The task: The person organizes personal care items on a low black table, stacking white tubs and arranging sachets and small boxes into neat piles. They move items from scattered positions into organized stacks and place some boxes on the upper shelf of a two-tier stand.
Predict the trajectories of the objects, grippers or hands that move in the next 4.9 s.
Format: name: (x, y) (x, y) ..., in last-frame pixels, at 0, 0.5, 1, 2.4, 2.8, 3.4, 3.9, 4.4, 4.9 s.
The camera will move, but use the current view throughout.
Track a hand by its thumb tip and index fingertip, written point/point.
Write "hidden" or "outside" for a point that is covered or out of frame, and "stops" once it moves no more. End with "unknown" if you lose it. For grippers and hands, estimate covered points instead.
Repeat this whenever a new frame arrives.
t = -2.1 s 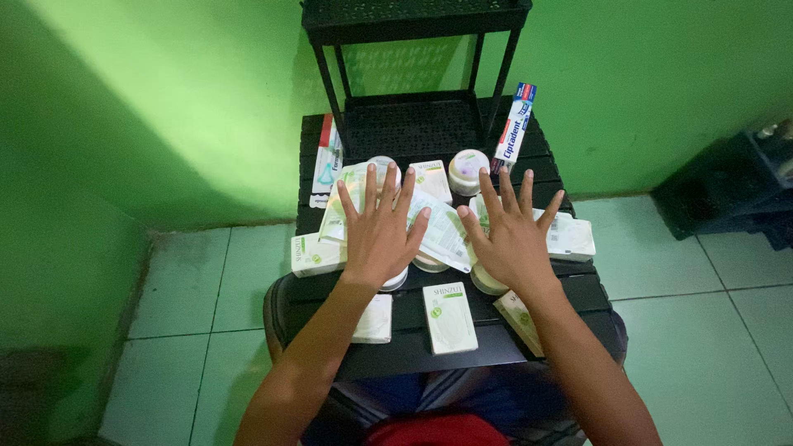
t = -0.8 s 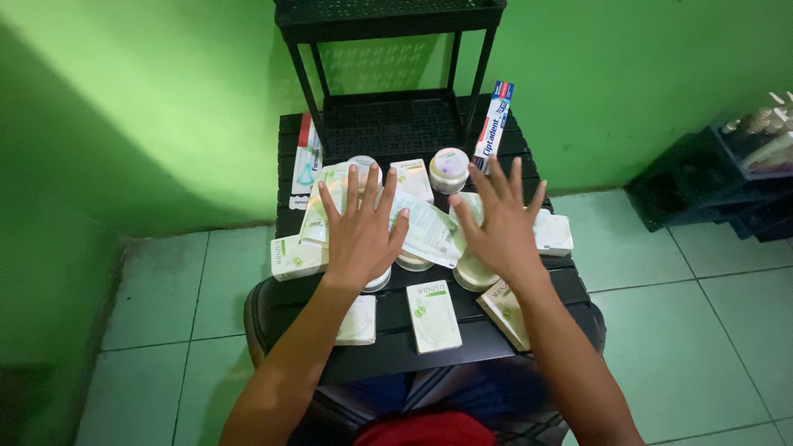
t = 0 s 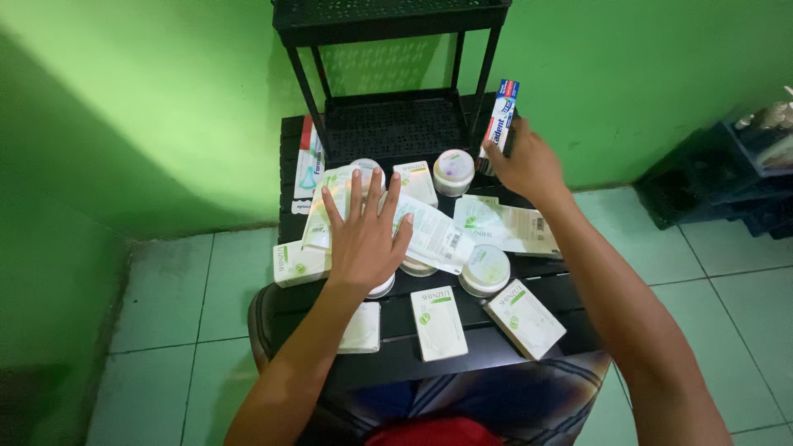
white and green Shinzui sachet: (430, 235) (430, 235) (430, 235) (432, 180) (415, 184) (410, 188) (370, 166) (313, 147) (337, 189)
left hand: (406, 219)/(393, 175) (406, 219)/(394, 178) (405, 219)/(392, 180) (387, 195)/(364, 163) (402, 197)/(401, 188) (400, 198)/(398, 194) (349, 177)/(356, 176) (297, 173)/(298, 147) (350, 200)/(339, 185)
right hand: (488, 144)/(512, 122) (500, 147)/(530, 125) (528, 141)/(535, 121) (451, 186)/(433, 180) (435, 191)/(417, 190) (427, 194)/(424, 215) (430, 189)/(427, 187) (441, 183)/(438, 185) (474, 163)/(469, 165)

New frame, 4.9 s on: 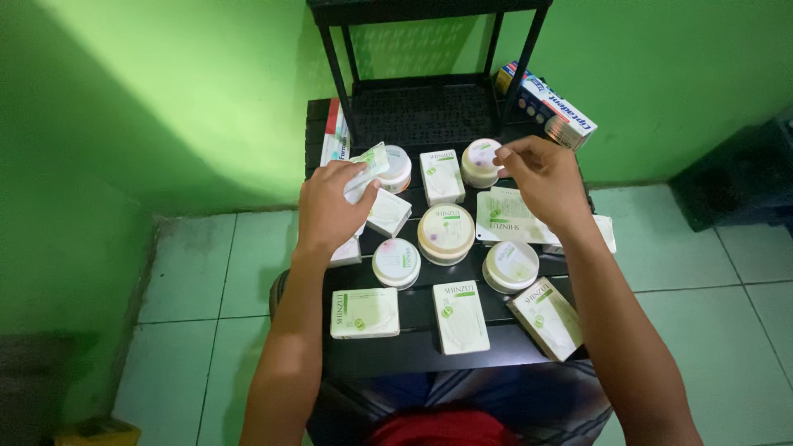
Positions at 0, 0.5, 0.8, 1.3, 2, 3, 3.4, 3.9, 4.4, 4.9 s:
large cream tub: (446, 233) (446, 233) (446, 233) (451, 232) (489, 178) (557, 153) stops
left hand: (374, 185)/(363, 170) (377, 184)/(369, 165) (381, 183)/(374, 162) (433, 250)/(429, 199) (435, 236)/(428, 179) (446, 208)/(444, 163) (445, 209)/(442, 166) (442, 208)/(436, 158) (442, 211)/(438, 164) (442, 213)/(438, 167)
right hand: (506, 152)/(500, 154) (490, 182)/(493, 158) (475, 193)/(484, 166) (449, 263)/(452, 201) (480, 216)/(494, 146) (533, 180)/(567, 127) (534, 171)/(565, 124) (528, 190)/(561, 137) (508, 298)/(496, 236) (502, 276)/(502, 221)

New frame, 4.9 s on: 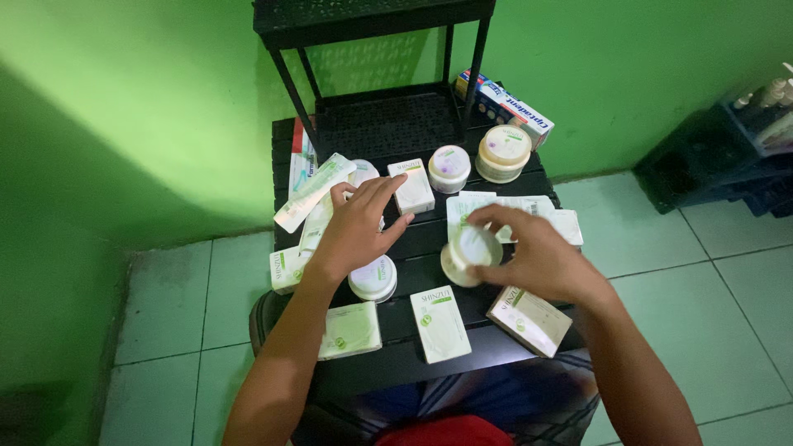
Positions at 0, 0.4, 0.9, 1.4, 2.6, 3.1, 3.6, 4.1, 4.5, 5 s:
small white tub with green print: (471, 254) (439, 240) (427, 241) stops
small white tub with purple flower: (449, 168) (449, 168) (449, 168) (448, 166) (529, 127) (517, 128) (513, 130) (513, 127) (510, 127) (506, 126)
left hand: (410, 220)/(402, 176) (403, 214)/(400, 177) (373, 195)/(381, 155) (377, 197)/(388, 163) (391, 205)/(393, 171) (400, 209)/(394, 173) stops
right hand: (473, 276)/(468, 222) (437, 260)/(437, 208) (421, 259)/(417, 208) (447, 183)/(458, 142) (513, 151)/(563, 106) (501, 161)/(531, 133) (498, 159)/(523, 135) (496, 153)/(530, 112) (492, 154)/(530, 110) (489, 157)/(531, 108)

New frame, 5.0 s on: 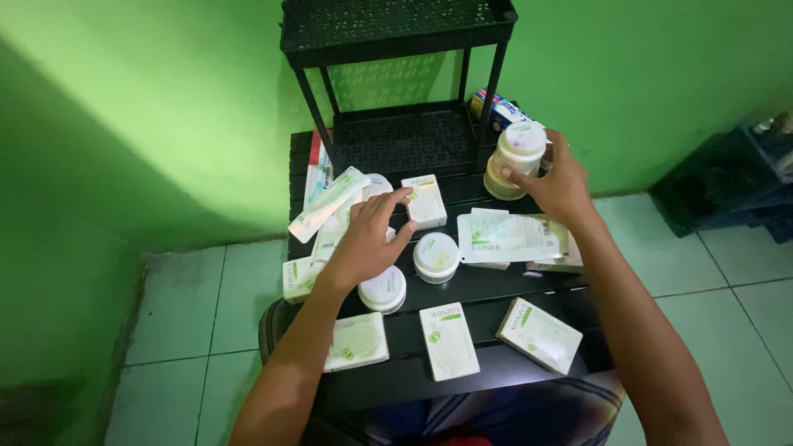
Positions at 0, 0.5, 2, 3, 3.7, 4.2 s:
small white tub with green print: (436, 256) (436, 256) (536, 116) (535, 109) stops
right hand: (504, 176)/(547, 130) (457, 258)/(465, 193) (522, 129)/(560, 92) (523, 185)/(560, 143) (516, 190)/(538, 188) (506, 211)/(504, 205)

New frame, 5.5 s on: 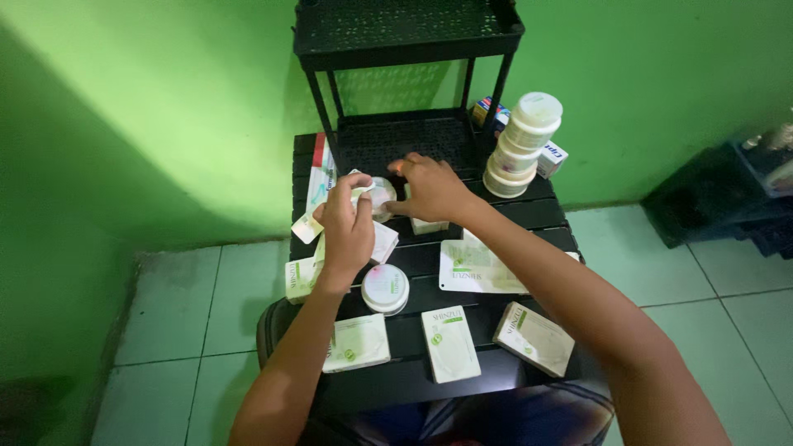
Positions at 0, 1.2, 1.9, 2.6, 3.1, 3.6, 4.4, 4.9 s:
small white tub with yellow flower: (380, 198) (467, 179) (527, 212) (528, 219) stops
small white tub with pink flower: (385, 289) (385, 289) (385, 289) (385, 289) (385, 289) (384, 283) (430, 208) (451, 211)
left hand: (366, 196)/(367, 178) (374, 199)/(366, 179) (378, 202)/(373, 183) (381, 202)/(374, 184) (379, 201)/(368, 173) (374, 196)/(365, 173) (425, 238)/(416, 182) (436, 250)/(422, 188)
right hand: (389, 211)/(394, 170) (465, 195)/(482, 153) (512, 225)/(533, 190) (467, 240)/(478, 195) (419, 257)/(423, 209) (383, 315)/(380, 257) (427, 240)/(439, 179) (443, 238)/(454, 182)

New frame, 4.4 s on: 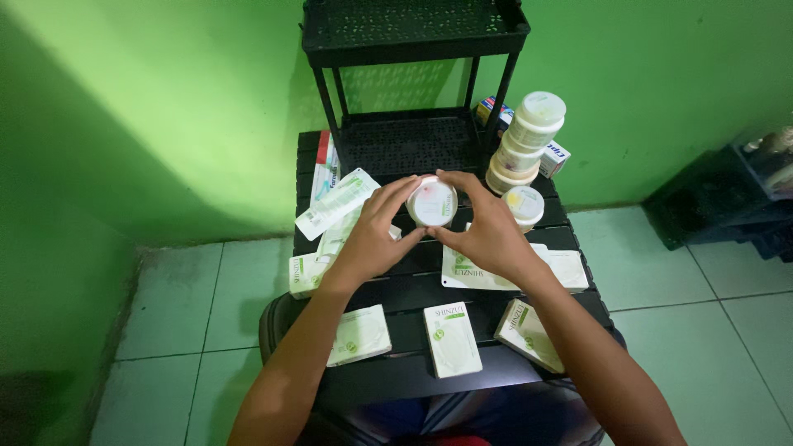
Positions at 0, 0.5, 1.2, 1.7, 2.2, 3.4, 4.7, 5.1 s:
small white tub with pink flower: (432, 203) (454, 206) (532, 188) stops
white and green Shinzui sachet: (483, 273) (483, 273) (483, 273) (483, 273) (483, 273) (485, 253) (440, 211) (439, 216)
left hand: (428, 233)/(419, 177) (438, 245)/(426, 183) (429, 233)/(427, 202) (427, 231)/(425, 200) (421, 222)/(414, 223) (392, 196)/(383, 197) (418, 220)/(412, 226) (421, 221)/(415, 228)
right hand: (430, 234)/(442, 175) (446, 233)/(457, 177) (524, 197)/(554, 155) (519, 211)/(559, 164) (535, 193)/(534, 202) (488, 270)/(473, 237) (434, 226)/(427, 216) (438, 222)/(437, 240)

